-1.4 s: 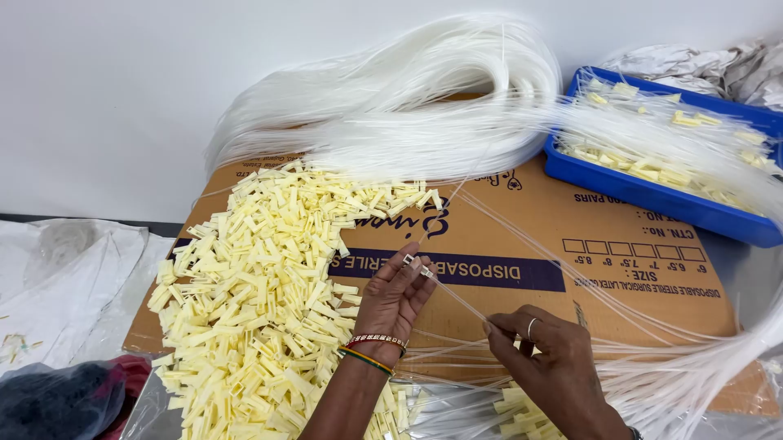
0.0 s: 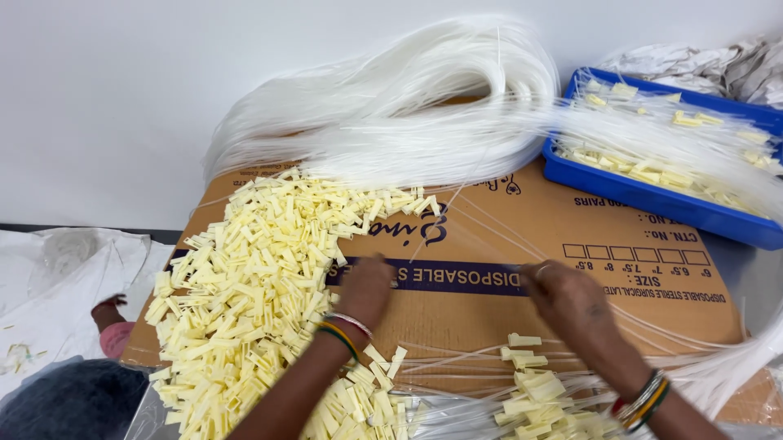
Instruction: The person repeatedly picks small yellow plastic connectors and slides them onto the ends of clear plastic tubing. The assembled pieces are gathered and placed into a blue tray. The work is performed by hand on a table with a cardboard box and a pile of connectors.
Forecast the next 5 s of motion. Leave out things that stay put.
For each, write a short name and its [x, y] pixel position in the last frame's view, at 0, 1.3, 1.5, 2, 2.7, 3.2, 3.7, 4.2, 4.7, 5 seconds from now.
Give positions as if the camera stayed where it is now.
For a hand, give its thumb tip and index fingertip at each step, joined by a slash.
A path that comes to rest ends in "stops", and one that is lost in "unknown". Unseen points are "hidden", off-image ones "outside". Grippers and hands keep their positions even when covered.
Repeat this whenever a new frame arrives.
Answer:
small yellow plastic connector: hidden [429, 274] [433, 277] [476, 320] [522, 346] [522, 346] hidden hidden hidden hidden
small yellow plastic connector: hidden hidden hidden hidden hidden [419, 275] [423, 288] [433, 298] [522, 344] [522, 344]
single clear plastic tube: [538, 269] [482, 315] [480, 317] [506, 338] hidden hidden hidden hidden hidden hidden
single clear plastic tube: hidden [581, 288] [581, 288] [581, 288] [572, 285] [487, 283] [481, 335] [474, 330] hidden hidden
single clear plastic tube: hidden hidden hidden hidden hidden [559, 273] [559, 273] [559, 273] [559, 273] [535, 256]
left hand: [383, 278]/[388, 279] [433, 272]/[429, 254] [436, 276]/[432, 257] [485, 326]/[485, 299] [340, 264]/[343, 261] [412, 275]/[418, 255] [418, 289]/[425, 266] [442, 305]/[436, 269] [393, 290]/[406, 274] [346, 264]/[353, 256]
right hand: [528, 279]/[529, 279] [496, 334]/[494, 323] [492, 335]/[490, 325] [495, 330]/[480, 305] [593, 304]/[591, 304] [505, 299]/[502, 289] [492, 352]/[493, 340] [487, 349]/[488, 328] [565, 377]/[553, 353] [556, 267]/[547, 247]

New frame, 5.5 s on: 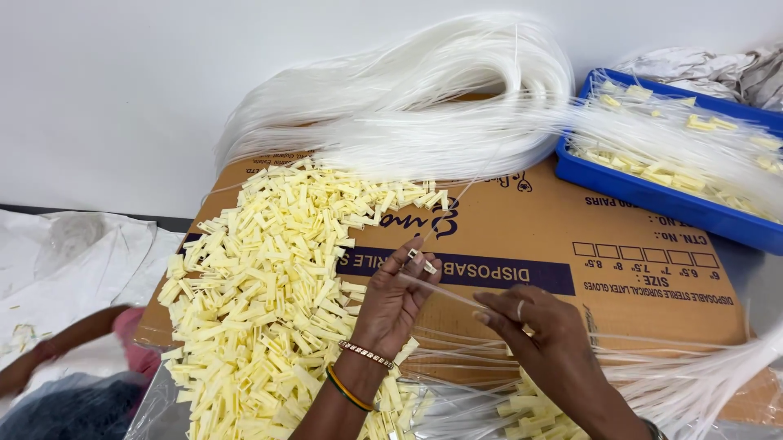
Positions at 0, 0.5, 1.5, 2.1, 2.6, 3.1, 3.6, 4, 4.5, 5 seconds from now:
small yellow plastic connector: [422, 260] [420, 270] [530, 340] hidden hidden hidden hidden hidden hidden hidden
bundle of clear tubes with yellow connectors: [544, 413] [544, 413] [544, 413] outside outside outside outside outside [663, 428] [605, 412]
left hand: [417, 262]/[421, 244] [413, 269]/[419, 250] [412, 311]/[422, 282] outside/[486, 420] outside outside/[498, 412] outside/[486, 426] [524, 382]/[494, 368] [465, 306]/[466, 271] [452, 318]/[454, 229]
right hand: [483, 318]/[479, 295] [486, 331]/[483, 319] [591, 347]/[581, 315] outside outside outside outside [541, 395]/[538, 361] [499, 333]/[506, 279] [491, 312]/[488, 267]

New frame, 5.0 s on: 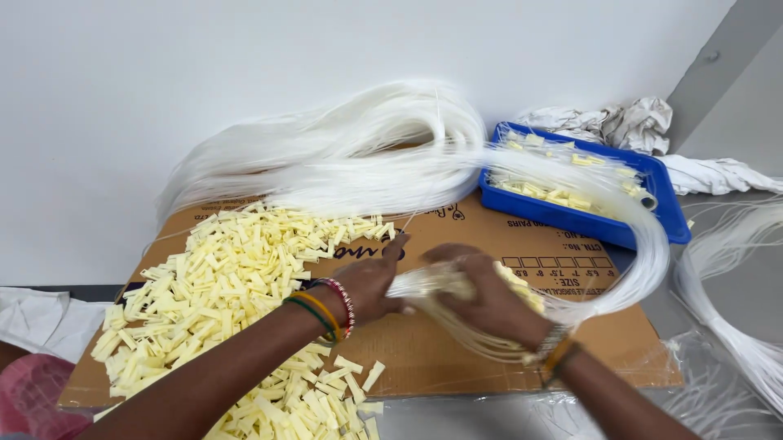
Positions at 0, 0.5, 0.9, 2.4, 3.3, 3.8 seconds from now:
bundle of clear tubes with yellow connectors: [519, 287] [520, 288] [491, 300] [513, 290] [500, 320] [557, 246]
left hand: [405, 312]/[399, 236] [409, 301]/[406, 233] [400, 275]/[389, 264] [423, 246]/[413, 227] [361, 244]/[385, 196] [362, 236]/[393, 202]
right hand: [437, 295]/[431, 261] [431, 288]/[419, 264] [463, 300]/[471, 266] [370, 356]/[370, 331] [471, 285]/[464, 281] [484, 253]/[479, 230]

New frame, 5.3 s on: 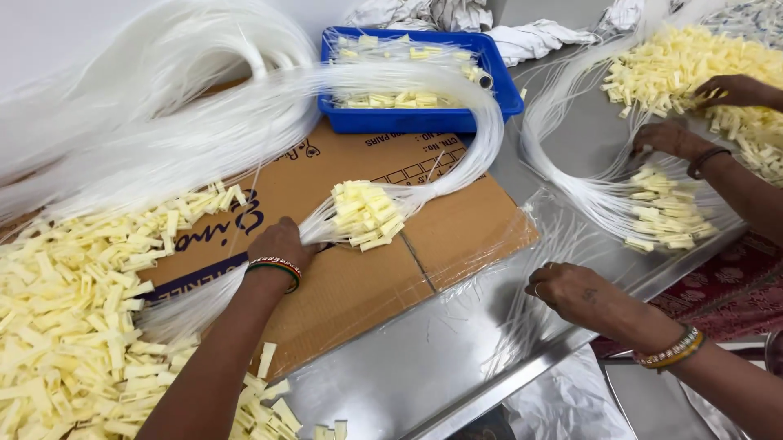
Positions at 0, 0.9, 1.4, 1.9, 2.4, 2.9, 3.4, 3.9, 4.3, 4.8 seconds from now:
bundle of clear tubes with yellow connectors: [367, 213] [369, 218] [372, 223] [371, 223] [358, 216] [380, 240] [375, 217] [382, 221] [378, 220] [381, 214]
short clear tying strand: [526, 299] [327, 262] [328, 264] [317, 267] [338, 278] [319, 242] [314, 223] [322, 226] stops
left hand: [323, 244]/[292, 232] [325, 278]/[311, 241] [323, 271]/[316, 254] [321, 274]/[314, 256] [313, 258]/[303, 229] [325, 266]/[330, 251] [322, 226]/[315, 227] [316, 242]/[313, 236] [320, 243]/[311, 236] [322, 243]/[313, 243]
right hand: [541, 294]/[529, 290] [327, 273]/[332, 271] [328, 273]/[338, 269] [322, 277]/[329, 269] [334, 273]/[331, 264] [333, 237]/[327, 236] [323, 246]/[327, 250] [315, 233]/[322, 230] [336, 243]/[331, 236] [326, 230]/[339, 236]

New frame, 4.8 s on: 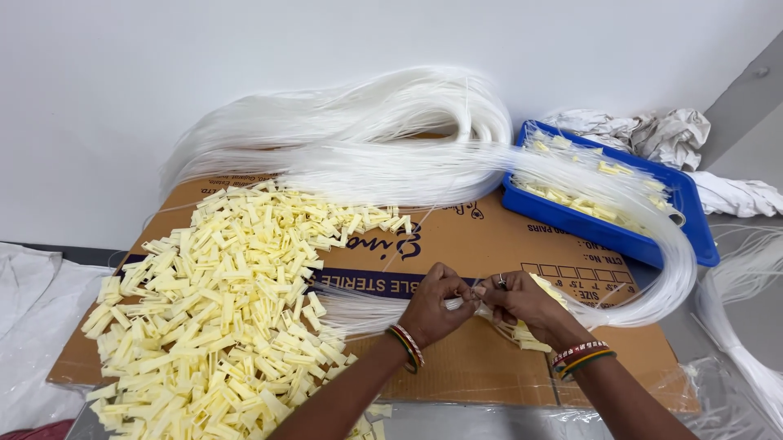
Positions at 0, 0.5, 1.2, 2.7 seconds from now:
short clear tying strand: [475, 291] [470, 291] [453, 288] [465, 299]
left hand: [475, 301]/[464, 297] [462, 279]/[443, 287] [463, 289]/[452, 279] [464, 302]/[458, 302]
right hand: [477, 290]/[485, 302] [474, 300]/[485, 315] [463, 299]/[458, 302] [475, 297]/[476, 311]

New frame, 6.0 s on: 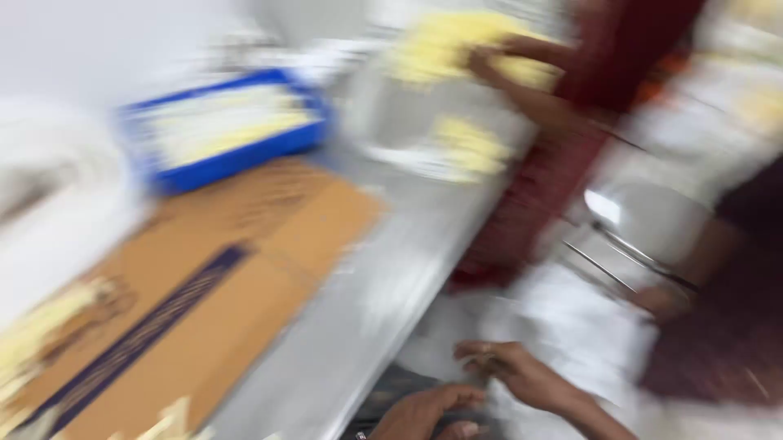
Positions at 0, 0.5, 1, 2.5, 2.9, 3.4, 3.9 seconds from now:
bunch of bare clear tubing: hidden [359, 127] [416, 135] [287, 21] [524, 191] [600, 313] [572, 287]
right hand: [478, 361]/[459, 350] [396, 197]/[406, 199] [404, 137]/[415, 126] [312, 82]/[321, 65] [520, 166]/[518, 155] [560, 294]/[555, 276] [463, 359]/[458, 319]

